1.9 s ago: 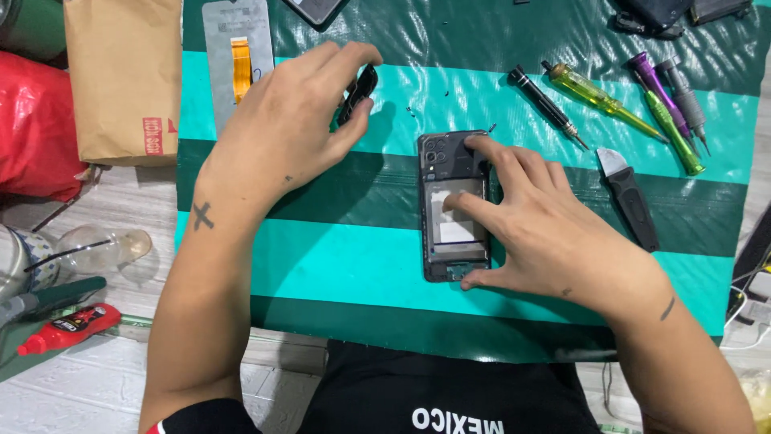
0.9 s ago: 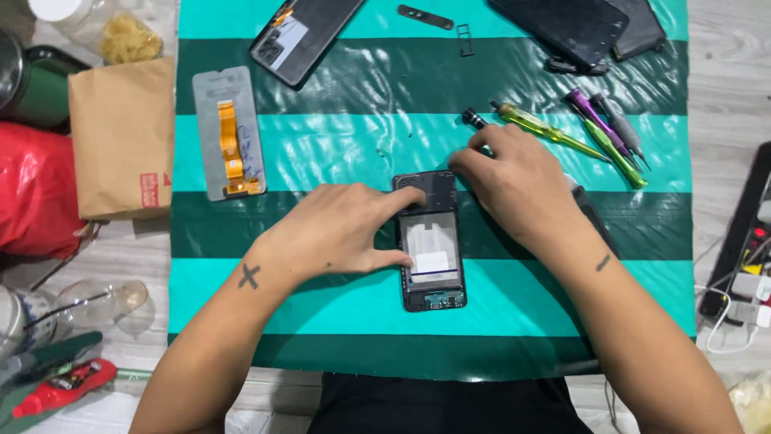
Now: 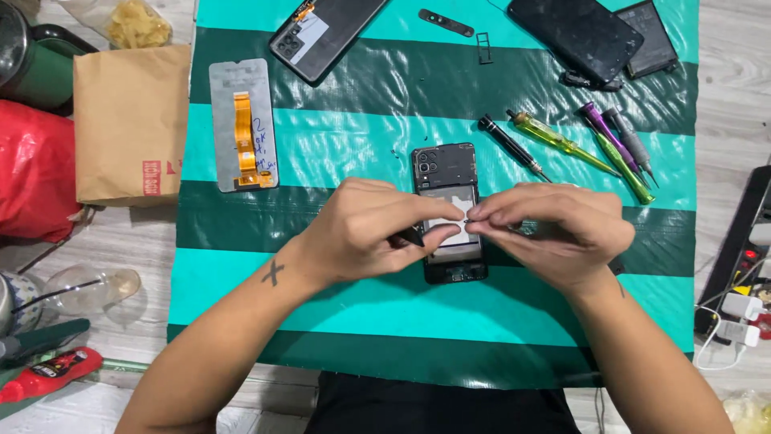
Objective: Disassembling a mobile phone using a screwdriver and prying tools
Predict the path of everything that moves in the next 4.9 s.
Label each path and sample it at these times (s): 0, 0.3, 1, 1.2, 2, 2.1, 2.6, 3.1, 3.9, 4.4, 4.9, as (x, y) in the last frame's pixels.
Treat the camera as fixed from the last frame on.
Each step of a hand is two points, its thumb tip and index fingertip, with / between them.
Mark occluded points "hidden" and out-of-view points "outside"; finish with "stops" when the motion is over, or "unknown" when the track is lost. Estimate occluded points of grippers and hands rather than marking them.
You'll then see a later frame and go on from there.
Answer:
opened phone chassis: (449, 212) (449, 212) (459, 209) (469, 197) (469, 194) (469, 194) (469, 194) (467, 183) (469, 185) (465, 184) (464, 190)
black speaker cover piece: (410, 235) (398, 201) (373, 125) (390, 141) (458, 202) (457, 209) (463, 243) (466, 239) (471, 242) (474, 241) (474, 248)
left hand: (446, 227)/(464, 215) (430, 217)/(446, 207) (376, 142)/(394, 117) (402, 155)/(422, 138) (438, 211)/(453, 188) (444, 228)/(455, 199) (421, 232)/(424, 227) (440, 250)/(439, 223) (453, 249)/(446, 234) (447, 244)/(449, 245) (453, 250)/(441, 253)
right hand: (470, 217)/(493, 224) (464, 222)/(475, 216) (460, 244)/(457, 199) (472, 223)/(467, 189) (488, 214)/(490, 176) (492, 225)/(490, 201) (492, 256)/(482, 237) (487, 253)/(482, 236) (496, 261)/(483, 238) (501, 254)/(494, 253) (556, 199)/(553, 186)

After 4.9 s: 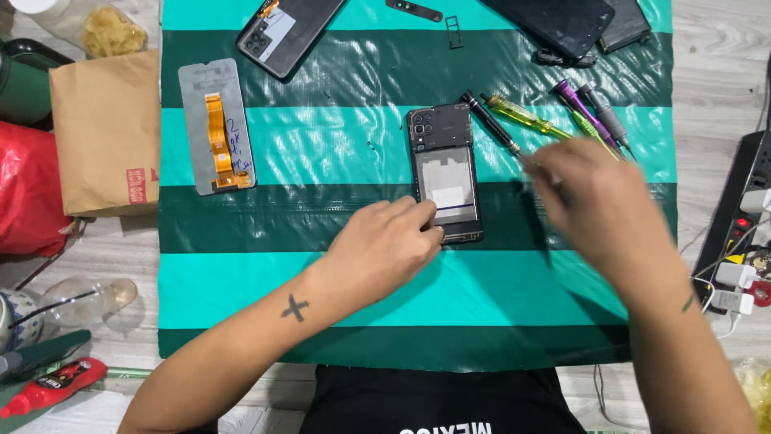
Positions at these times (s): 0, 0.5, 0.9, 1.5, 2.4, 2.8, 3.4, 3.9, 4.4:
black speaker cover piece: (458, 233) (441, 225) (441, 225) (441, 225) (441, 225) (441, 225) (441, 225) hidden hidden
black precision screwdriver: (494, 125) (489, 111) (528, 89) (526, 99) (516, 111) (506, 118) (495, 151) (440, 205) (434, 208)
left hand: (434, 237)/(422, 241) (352, 132)/(354, 127) (331, 131)/(332, 124) (353, 138)/(351, 135) (409, 231)/(405, 228) (413, 230)/(410, 222) (408, 236)/(409, 227) (400, 233)/(403, 224) (400, 234)/(402, 224)
right hand: (537, 177)/(533, 164) (502, 131)/(507, 85) (530, 106)/(536, 87) (524, 119)/(531, 99) (515, 125)/(521, 107) (508, 134)/(512, 119) (486, 165)/(485, 148) (436, 224)/(431, 204) (431, 225)/(428, 207)

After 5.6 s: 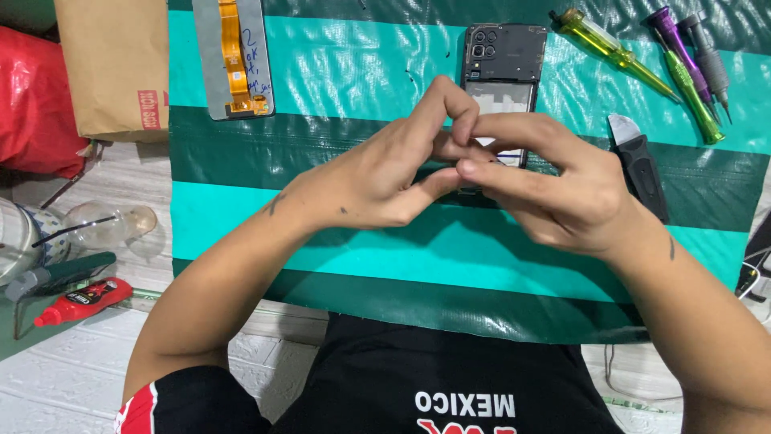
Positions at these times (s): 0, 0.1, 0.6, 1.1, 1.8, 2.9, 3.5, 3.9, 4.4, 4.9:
black precision screwdriver: hidden hidden hidden hidden hidden hidden (604, 131) (600, 134) (601, 134) (639, 171)
left hand: (461, 178)/(463, 132) (463, 207)/(461, 106) (457, 202)/(477, 67) (386, 78)/(429, 17) (382, 61)/(393, 57) (410, 86)/(417, 74) (478, 193)/(482, 188) (493, 197)/(514, 186) (482, 199)/(519, 175) (474, 199)/(496, 175)
right hand: (482, 186)/(460, 171) (480, 193)/(456, 167) (471, 196)/(448, 171) (467, 204)/(445, 192) (476, 202)/(446, 177) (475, 196)/(479, 167) (573, 129)/(643, 92) (570, 134)/(631, 102) (571, 134)/(630, 101) (642, 171)/(684, 146)

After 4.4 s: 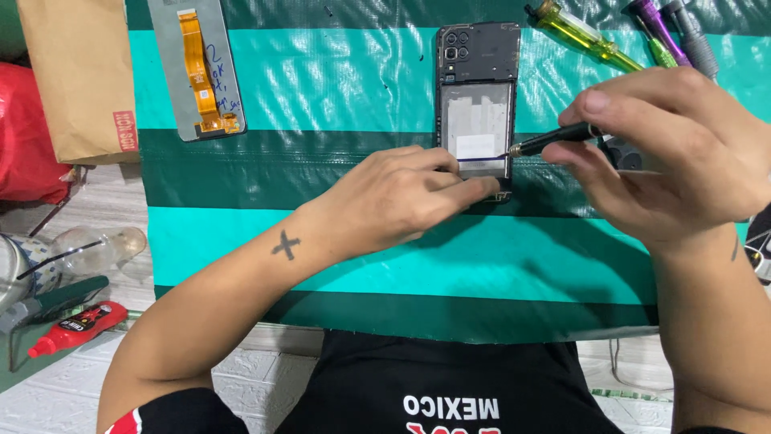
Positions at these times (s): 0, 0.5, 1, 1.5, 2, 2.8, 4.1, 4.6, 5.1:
opened phone chassis: (476, 112) (466, 113) (465, 112) (463, 112) (460, 113) (448, 115) (456, 118) stops
black precision screwdriver: (569, 135) (605, 174) (531, 196) (527, 192) (516, 203) hidden (505, 195) (530, 172) (512, 172)
left hand: (457, 203)/(492, 178) (448, 203)/(468, 179) (446, 200)/(435, 201) (445, 202)/(440, 195) (449, 203)/(448, 195) (468, 226)/(462, 143) (437, 213)/(439, 184) (442, 203)/(441, 175) (453, 203)/(447, 175)
right hand: (541, 134)/(595, 101) (609, 173)/(649, 148) (545, 199)/(575, 177) (538, 199)/(567, 175) (501, 210)/(548, 187) (453, 212)/(442, 166) (491, 191)/(505, 166) (504, 183)/(493, 147) (495, 199)/(487, 145)

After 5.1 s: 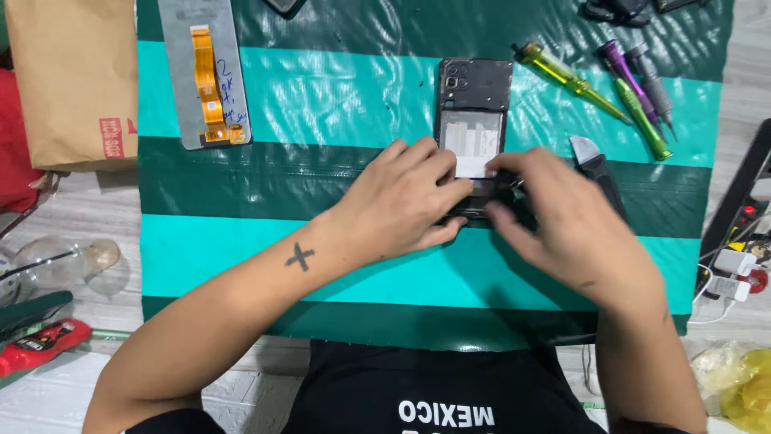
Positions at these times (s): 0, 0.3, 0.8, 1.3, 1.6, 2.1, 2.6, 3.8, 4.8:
opened phone chassis: (470, 141) (471, 138) (470, 144) (475, 160) (477, 158) (477, 158) (474, 154) (471, 153) (477, 156)
black speaker cover piece: (474, 207) (474, 207) (476, 212) (457, 228) (451, 223) (446, 224) (447, 225) (461, 223) (460, 221)
black precision screwdriver: (516, 189) (548, 178) (555, 164) (555, 164) (555, 164) (555, 164) (555, 164) (555, 164) (576, 157)
black-handled prying blade: (598, 175) (598, 175) (598, 175) (618, 173) (585, 179) (530, 190) (475, 201) (659, 175) hidden
left hand: (458, 217)/(454, 191) (462, 210)/(454, 199) (454, 218)/(458, 203) (435, 239)/(451, 200) (425, 237)/(436, 208) (427, 230)/(427, 212) (424, 230)/(430, 205) (441, 219)/(446, 208) (348, 70)/(364, 52)
right hand: (498, 214)/(493, 165) (539, 183)/(520, 146) (627, 169)/(636, 142) (619, 190)/(616, 154) (560, 224)/(543, 193) (477, 211)/(468, 193) (467, 210)/(470, 198) (643, 182)/(641, 154) (575, 179)/(574, 144)

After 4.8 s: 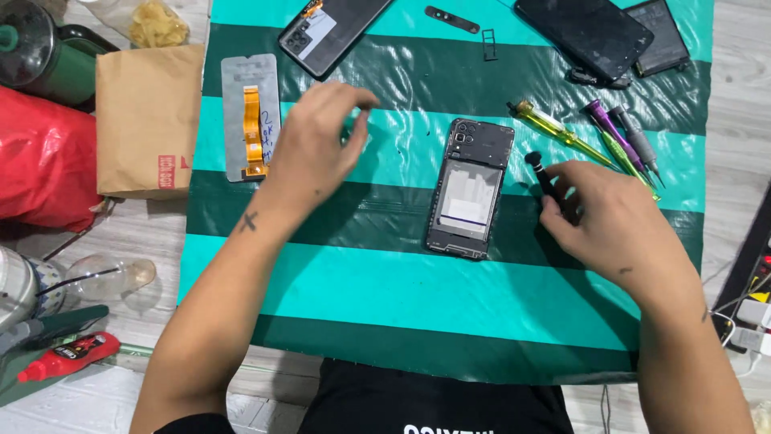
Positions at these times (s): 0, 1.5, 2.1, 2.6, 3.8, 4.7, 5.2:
opened phone chassis: (469, 189) (469, 189) (465, 187) (470, 179) (463, 176) (461, 169) (437, 205)
black speaker cover piece: (457, 245) (457, 245) (457, 245) (450, 237) (440, 233) (435, 250) (432, 262)
black precision screwdriver: (548, 187) (545, 164) (533, 177) (482, 208) (452, 204) (451, 196) hidden
left hand: (361, 119)/(373, 106) (418, 228)/(418, 228) (420, 231)/(420, 227) (416, 217)/(422, 213) (403, 215)/(410, 210) (445, 215)/(437, 168) (420, 213)/(410, 163)
right hand: (551, 207)/(549, 178) (544, 185)/(552, 156) (529, 193)/(536, 172) (477, 224)/(481, 199) (443, 206)/(453, 195) (441, 215)/(444, 196) (432, 213)/(421, 184)

